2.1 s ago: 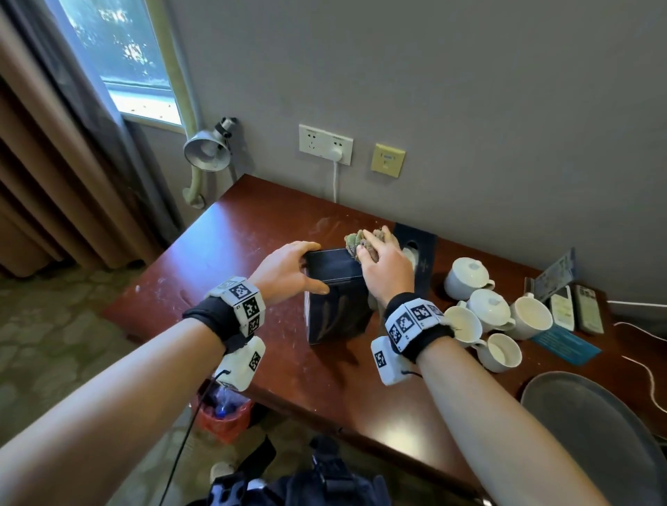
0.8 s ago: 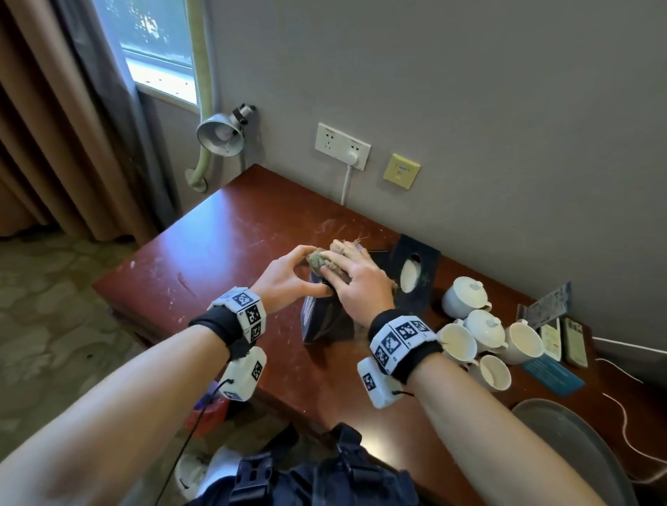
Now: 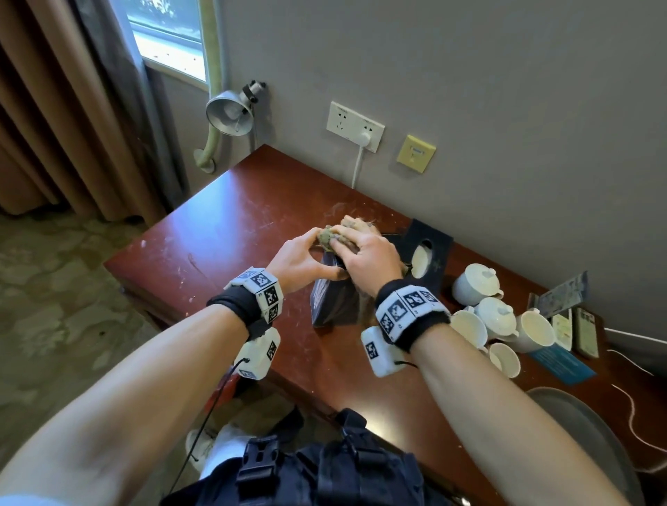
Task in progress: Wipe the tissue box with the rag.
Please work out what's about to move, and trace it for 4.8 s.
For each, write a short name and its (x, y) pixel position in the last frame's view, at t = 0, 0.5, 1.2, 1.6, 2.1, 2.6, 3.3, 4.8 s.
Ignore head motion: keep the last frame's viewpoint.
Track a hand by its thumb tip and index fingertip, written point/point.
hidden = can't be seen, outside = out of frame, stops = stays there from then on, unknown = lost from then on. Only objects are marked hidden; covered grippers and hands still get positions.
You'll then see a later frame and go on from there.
black leather tissue box: (337, 290) (339, 288) (350, 278) (373, 306) (369, 341) (356, 338) stops
brown patterned rag: (336, 240) (352, 241) (383, 252) (430, 308) (408, 351) (395, 337) (404, 336) (398, 356)
left hand: (347, 274)/(337, 241) (347, 275)/(336, 238) (338, 306)/(330, 259) (374, 318)/(370, 276) (379, 354)/(383, 306) (322, 348)/(322, 305) (321, 349)/(320, 306) (316, 341)/(323, 299)
right hand: (335, 240)/(334, 225) (350, 244)/(352, 229) (386, 237)/(391, 227) (456, 278)/(452, 272) (427, 318)/(426, 312) (391, 314)/(399, 292) (407, 322)/(407, 312) (407, 336)/(408, 321)

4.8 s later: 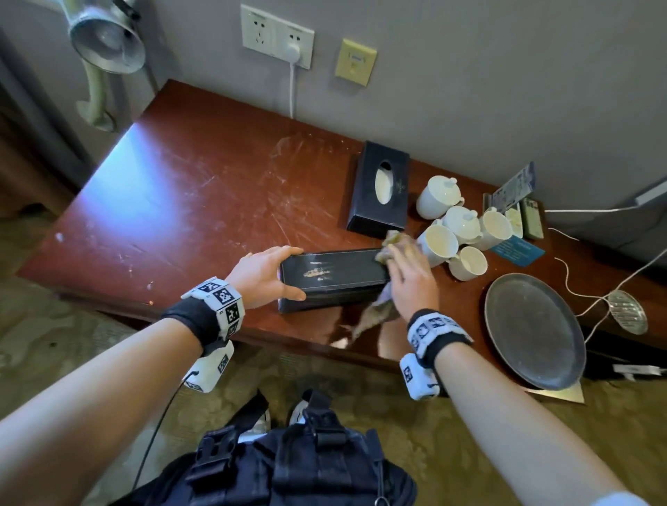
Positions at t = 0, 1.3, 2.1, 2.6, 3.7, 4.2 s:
brown patterned rag: (386, 284) (358, 255) (330, 269) (314, 271) (392, 250) (298, 283)
left hand: (305, 293)/(300, 248) (296, 298)/(283, 264) (299, 299)/(283, 264) (300, 300)/(282, 264) (299, 300)/(283, 266) (292, 306)/(284, 263)
right hand: (391, 263)/(388, 248) (335, 265)/(335, 240) (320, 270)/(323, 244) (303, 277)/(306, 252) (385, 255)/(385, 240) (295, 282)/(293, 264)

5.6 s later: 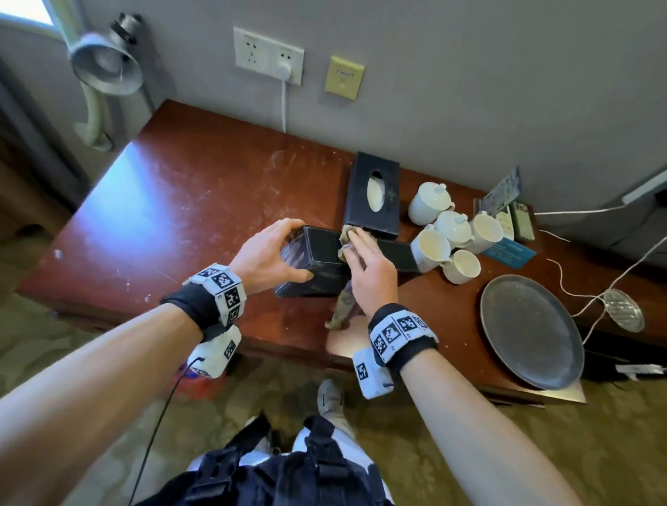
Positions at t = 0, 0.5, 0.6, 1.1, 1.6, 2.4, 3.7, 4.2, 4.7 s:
black leather tissue box: (331, 261) (326, 237) (334, 232) (349, 229) (348, 243) (356, 237) (343, 249) stops
brown patterned rag: (347, 273) (358, 243) (364, 242) (393, 217) (381, 221) (391, 248) (367, 228) (376, 222) (371, 218)
left hand: (311, 272)/(304, 224) (343, 223)/(338, 158) (324, 231)/(315, 169) (339, 225)/(324, 180) (358, 233)/(340, 191) (359, 234)/(343, 199) (358, 233)/(341, 192) stops
right hand: (348, 249)/(349, 230) (370, 188)/(366, 183) (377, 188)/(374, 182) (396, 165)/(407, 154) (370, 192)/(370, 172) (397, 198)/(391, 182) (361, 197)/(356, 165) (360, 196)/(352, 180) (360, 181)/(358, 168)

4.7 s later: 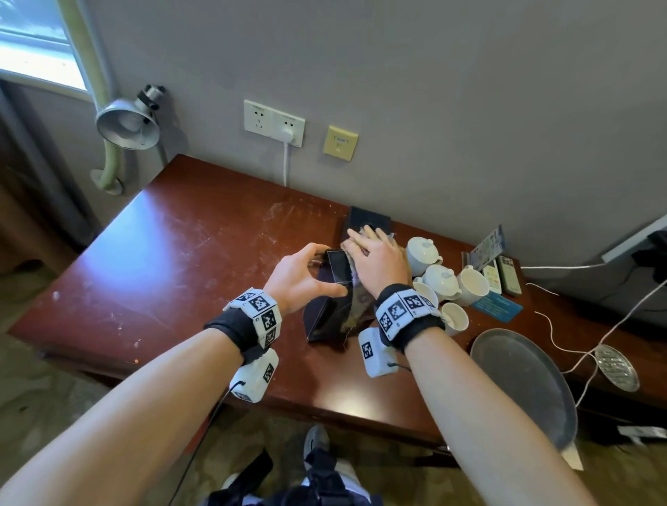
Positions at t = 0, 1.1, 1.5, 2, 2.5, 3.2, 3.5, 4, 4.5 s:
black leather tissue box: (332, 298) (339, 294) (334, 310) (351, 293) (350, 296) (307, 336) (296, 349) (290, 339) (273, 341)
brown patterned rag: (359, 273) (367, 271) (380, 261) (381, 252) (381, 266) (358, 324) (352, 335) (345, 330) (322, 317)
left hand: (346, 290)/(331, 249) (334, 301)/(324, 256) (340, 302)/(335, 256) (360, 298)/(343, 256) (351, 310)/(338, 260) (334, 303)/(335, 286) (330, 318)/(329, 307) (300, 327)/(297, 285) (250, 383)/(248, 305)
right hand: (348, 240)/(348, 227) (349, 255)/(353, 227) (335, 267)/(329, 242) (391, 245)/(386, 230) (373, 248)/(376, 230) (362, 297)/(369, 280) (354, 309)/(360, 293) (347, 294)/(346, 282) (294, 324)/(309, 294)

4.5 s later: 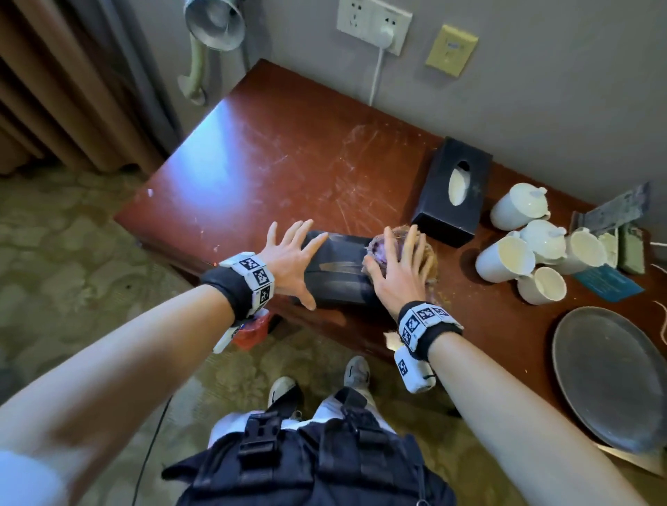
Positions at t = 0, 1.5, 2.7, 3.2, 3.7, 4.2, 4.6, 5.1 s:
black leather tissue box: (344, 270) (356, 269) (351, 266) (349, 265) (369, 264) (349, 263) (370, 263) (370, 262)
brown patterned rag: (398, 256) (395, 267) (406, 262) (403, 259) (377, 259) (404, 257) (380, 259) (365, 257)
left hand: (317, 306)/(323, 229) (332, 298)/(319, 228) (329, 299)/(316, 230) (329, 297)/(309, 224) (328, 295)/(308, 222) (329, 296)/(311, 224) (322, 297)/(307, 222) (323, 297)/(306, 219)
right hand: (367, 257)/(387, 228) (346, 272)/(351, 241) (365, 260)/(369, 241) (354, 249)/(361, 225) (327, 252)/(324, 227) (354, 254)/(356, 229) (326, 259)/(327, 234) (321, 248)/(322, 224)

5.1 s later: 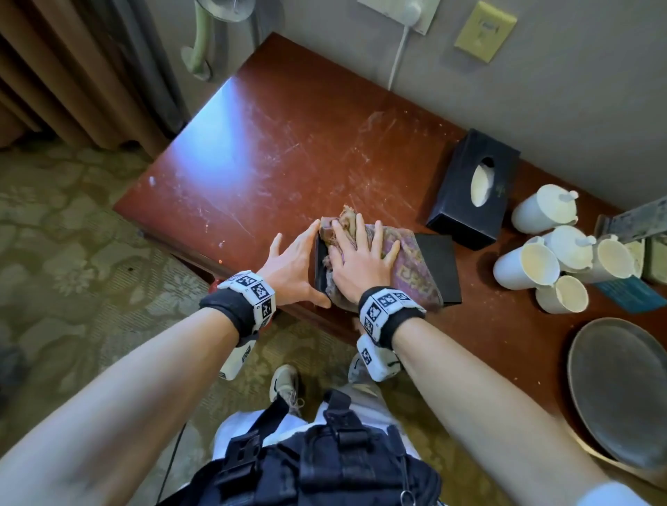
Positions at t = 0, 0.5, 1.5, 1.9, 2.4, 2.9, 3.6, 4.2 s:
brown patterned rag: (380, 262) (376, 267) (432, 264) (455, 268) (388, 271) (376, 274) (382, 276) (433, 269)
left hand: (335, 303)/(319, 219) (326, 303)/(323, 225) (340, 310)/(343, 232) (339, 309)/(336, 236) (334, 309)/(338, 236) (333, 310)/(318, 225) (331, 310)/(317, 223) (336, 311)/(328, 236)
right hand: (334, 250)/(335, 224) (323, 267)/(333, 238) (407, 263)/(417, 243) (442, 269)/(450, 249) (355, 283)/(356, 256) (335, 300)/(323, 277) (349, 311)/(333, 292) (414, 275)/(411, 261)

